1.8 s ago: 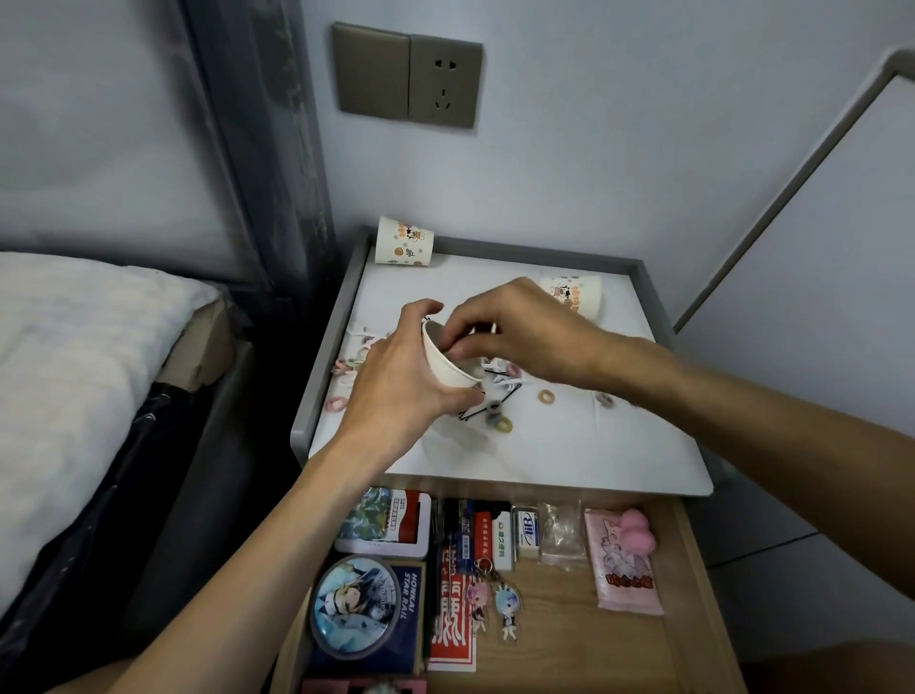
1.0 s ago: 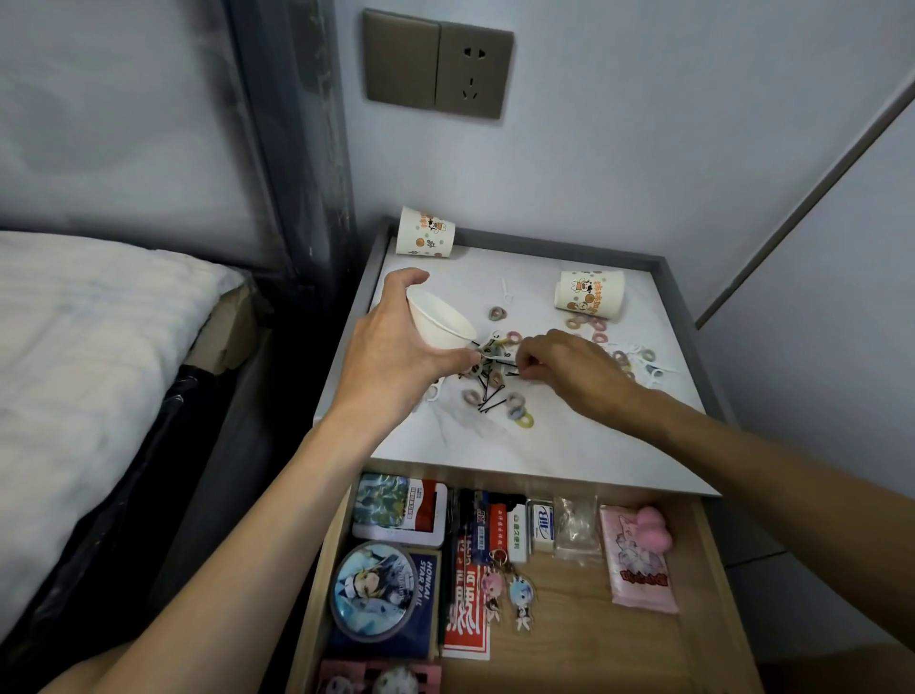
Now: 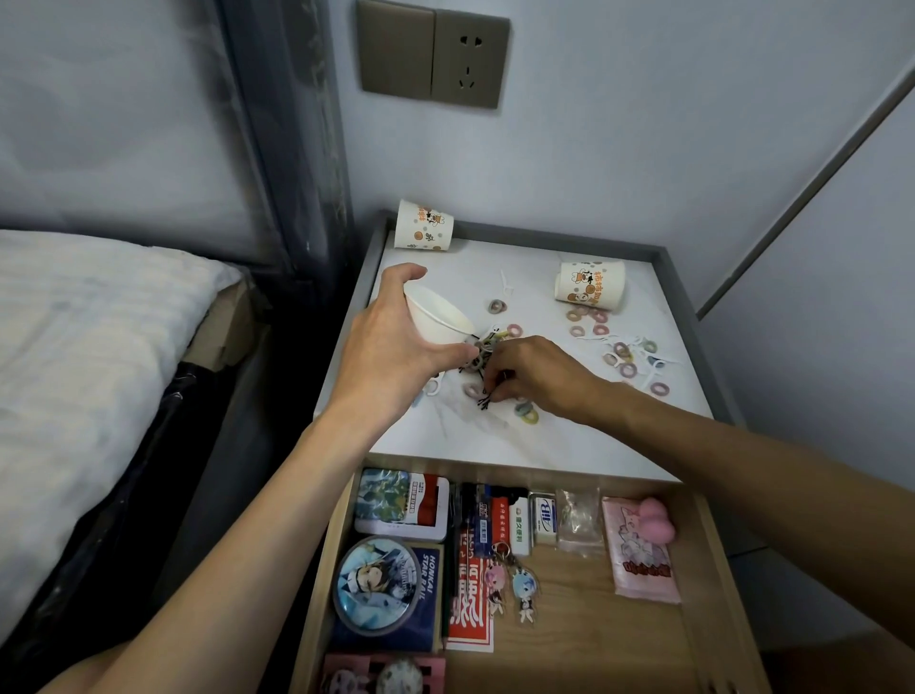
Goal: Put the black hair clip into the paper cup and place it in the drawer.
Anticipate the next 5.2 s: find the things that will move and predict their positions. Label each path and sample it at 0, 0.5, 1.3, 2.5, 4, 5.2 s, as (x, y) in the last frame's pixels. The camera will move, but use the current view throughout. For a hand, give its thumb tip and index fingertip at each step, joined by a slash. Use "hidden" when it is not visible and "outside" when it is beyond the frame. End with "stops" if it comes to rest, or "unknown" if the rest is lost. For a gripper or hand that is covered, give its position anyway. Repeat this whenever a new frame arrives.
patterned paper cup: (436, 318) (434, 318) (424, 310) stops
black hair clip: (492, 391) (500, 298) hidden hidden hidden hidden
left hand: (481, 349)/(425, 266) (479, 353)/(420, 263) (468, 339)/(403, 251) (474, 339)/(411, 255) (466, 335)/(401, 253) (471, 343)/(413, 256)
right hand: (494, 399)/(489, 390) (508, 307)/(503, 310) (496, 352)/(493, 341) (506, 355)/(496, 347) (511, 363)/(507, 365) (477, 270)/(467, 268)

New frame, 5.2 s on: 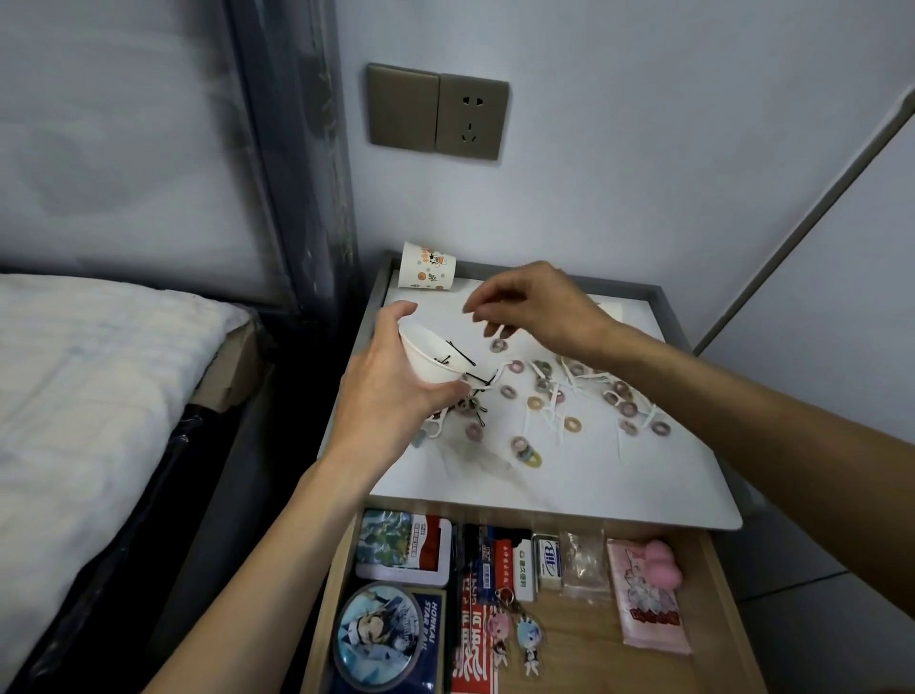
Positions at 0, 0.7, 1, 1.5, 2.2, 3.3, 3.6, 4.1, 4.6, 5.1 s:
patterned paper cup: (430, 355) (374, 327) (379, 332) (382, 329) (399, 334) (395, 335) (399, 332) stops
bunch of black hair clips: (460, 352) (460, 352) (441, 352) (473, 372) (484, 367) hidden hidden hidden hidden hidden
left hand: (474, 387)/(418, 303) (418, 353)/(354, 276) (422, 356)/(356, 280) (430, 353)/(366, 279) (446, 360)/(385, 284) stops
right hand: (479, 315)/(469, 313) (474, 384)/(460, 353) (459, 360)/(457, 355) (494, 378)/(492, 375) (500, 365)/(499, 369) (468, 405)/(471, 394) (491, 373)/(492, 381) (502, 373)/(503, 357) (492, 375)/(481, 372) (465, 408)/(467, 394)

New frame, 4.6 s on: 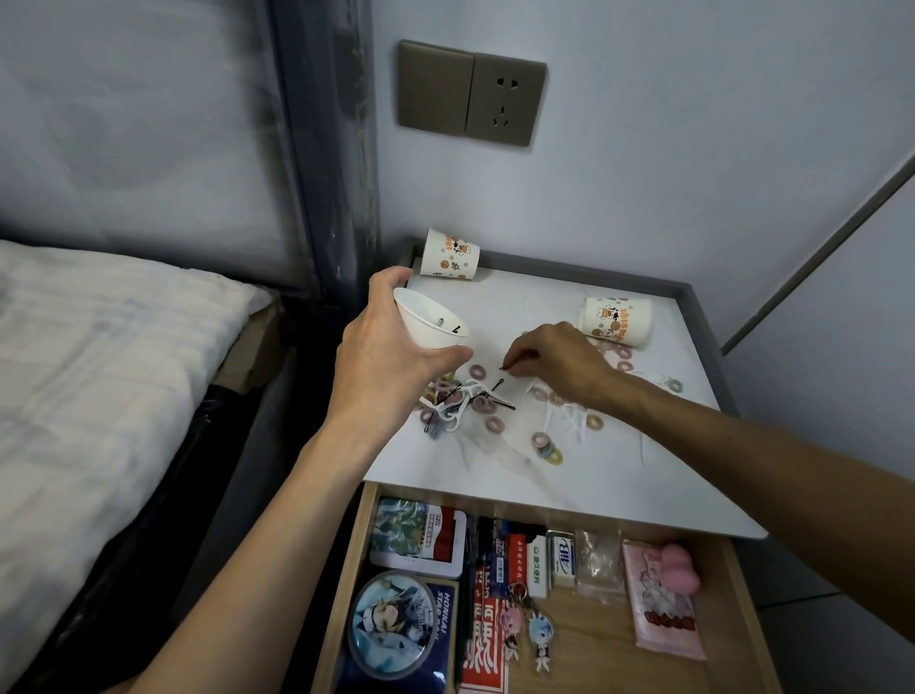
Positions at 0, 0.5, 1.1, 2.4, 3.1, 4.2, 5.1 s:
patterned paper cup: (429, 321) (432, 321) (427, 322) (436, 337) (402, 315) stops
black hair clip: (502, 403) (502, 403) (502, 403) (502, 403) (502, 403) (502, 403) (449, 400)
left hand: (473, 348)/(416, 268) (475, 349)/(418, 268) (472, 347)/(413, 268) (482, 375)/(428, 284) (447, 346)/(383, 263) stops
right hand: (515, 369)/(504, 365) (486, 401)/(488, 386) (497, 351)/(504, 348) (444, 308)/(434, 306) (456, 383)/(454, 376) (478, 352)/(478, 351) (467, 400)/(454, 398)

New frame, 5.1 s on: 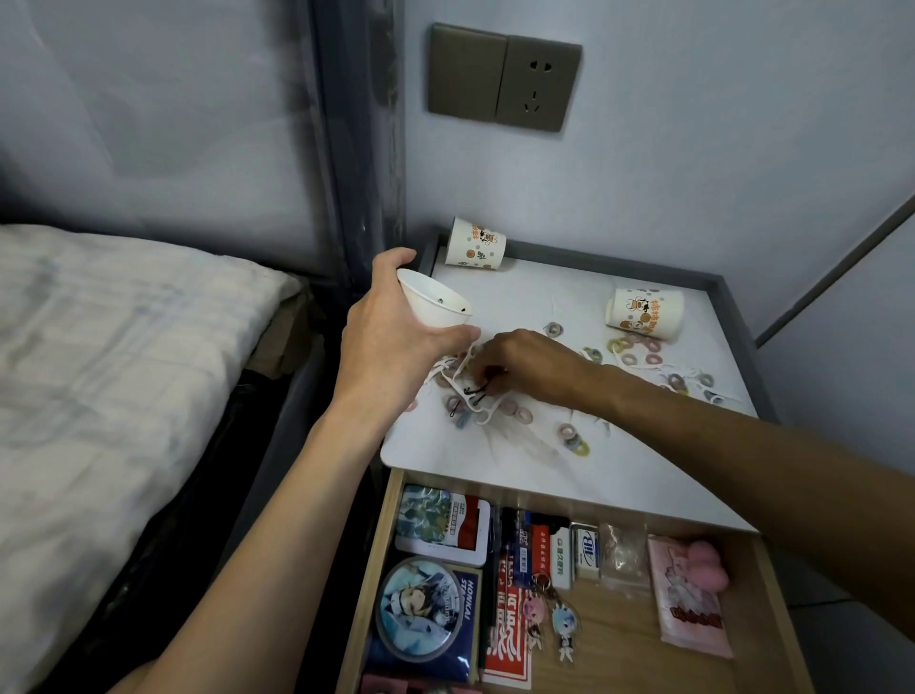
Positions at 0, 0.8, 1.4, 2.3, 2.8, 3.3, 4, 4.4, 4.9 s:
patterned paper cup: (433, 301) (417, 301) (391, 291) (400, 291) (470, 327) (580, 403) (702, 663) outside outside
black hair clip: (479, 389) (492, 292) hidden hidden hidden hidden hidden hidden hidden
left hand: (478, 329)/(415, 249) (462, 333)/(399, 249) (442, 321)/(373, 241) (448, 318)/(380, 243) (510, 365)/(465, 266) (628, 474)/(603, 348) (685, 640)/(696, 668) outside (708, 639)/(686, 614)
right hand: (493, 390)/(481, 388) (504, 291)/(497, 291) (468, 369)/(457, 367) (487, 331)/(490, 334) (483, 317)/(475, 316) (606, 394)/(598, 401) (757, 629)/(748, 653) (807, 593)/(784, 595) (754, 582)/(734, 575)

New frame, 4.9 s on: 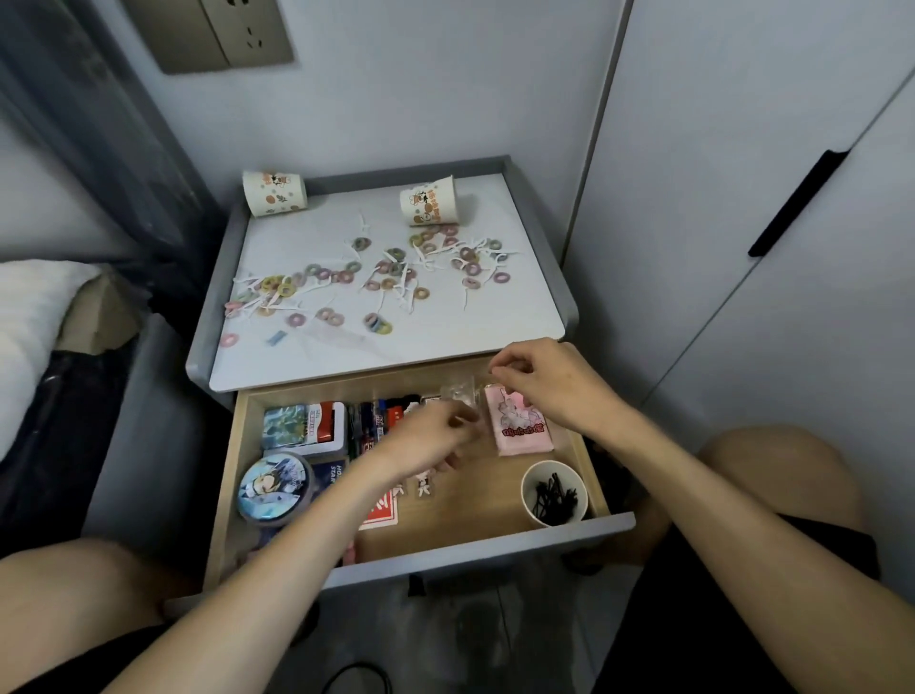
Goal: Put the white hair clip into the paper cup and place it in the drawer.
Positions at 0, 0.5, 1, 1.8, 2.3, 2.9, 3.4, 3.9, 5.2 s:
patterned paper cup: (429, 202) (432, 202) (398, 206) (367, 304) (368, 302) (368, 306) (369, 307) (382, 316) (365, 296)
white floss-pick-shaped clip: hidden (470, 299) (470, 299) (470, 299) (470, 299) (478, 311) (441, 301) hidden hidden
white floss-pick-shaped clip: hidden hidden hidden (481, 268) (471, 239) (461, 240) (461, 240) (461, 240) (448, 252)
left hand: (483, 426)/(480, 419) (318, 294)/(327, 292) (327, 287)/(309, 250) (380, 314)/(342, 253) (384, 313)/(345, 253) (385, 317)/(346, 254) (384, 321)/(347, 258) (398, 336)/(368, 259) (380, 312)/(339, 239)
right hand: (492, 370)/(485, 372) (440, 215)/(431, 202) (412, 200)/(396, 195) (492, 267)/(483, 266) (474, 239)/(474, 233) (459, 297)/(481, 290) (452, 292)/(454, 282) (386, 317)/(376, 313) (456, 245)/(461, 241)

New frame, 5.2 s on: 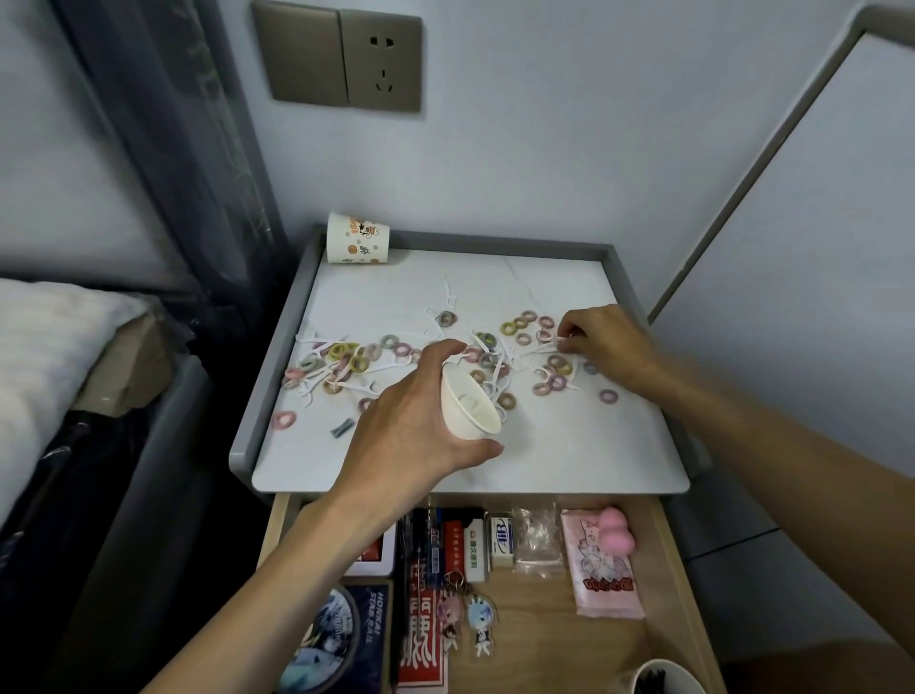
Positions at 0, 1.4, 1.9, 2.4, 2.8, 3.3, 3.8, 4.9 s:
patterned paper cup: (467, 403) (467, 406) (469, 405) (472, 402) (471, 402) (466, 398) (462, 399) (418, 370)
white floss-pick-shaped clip: (545, 348) (571, 350) (544, 370) (548, 364) (542, 381) (549, 371) hidden hidden
left hand: (506, 449)/(467, 344) (502, 452)/(467, 346) (502, 451)/(467, 344) (506, 448)/(468, 340) (506, 450)/(468, 341) (499, 444)/(457, 337) (503, 441)/(458, 334) (459, 413)/(403, 313)
right hand: (558, 344)/(563, 339) (581, 377)/(564, 340) (563, 366)/(563, 363) (557, 369)/(553, 360) (544, 387)/(549, 377) (552, 384)/(548, 362) (478, 400)/(465, 398) (511, 390)/(517, 385)

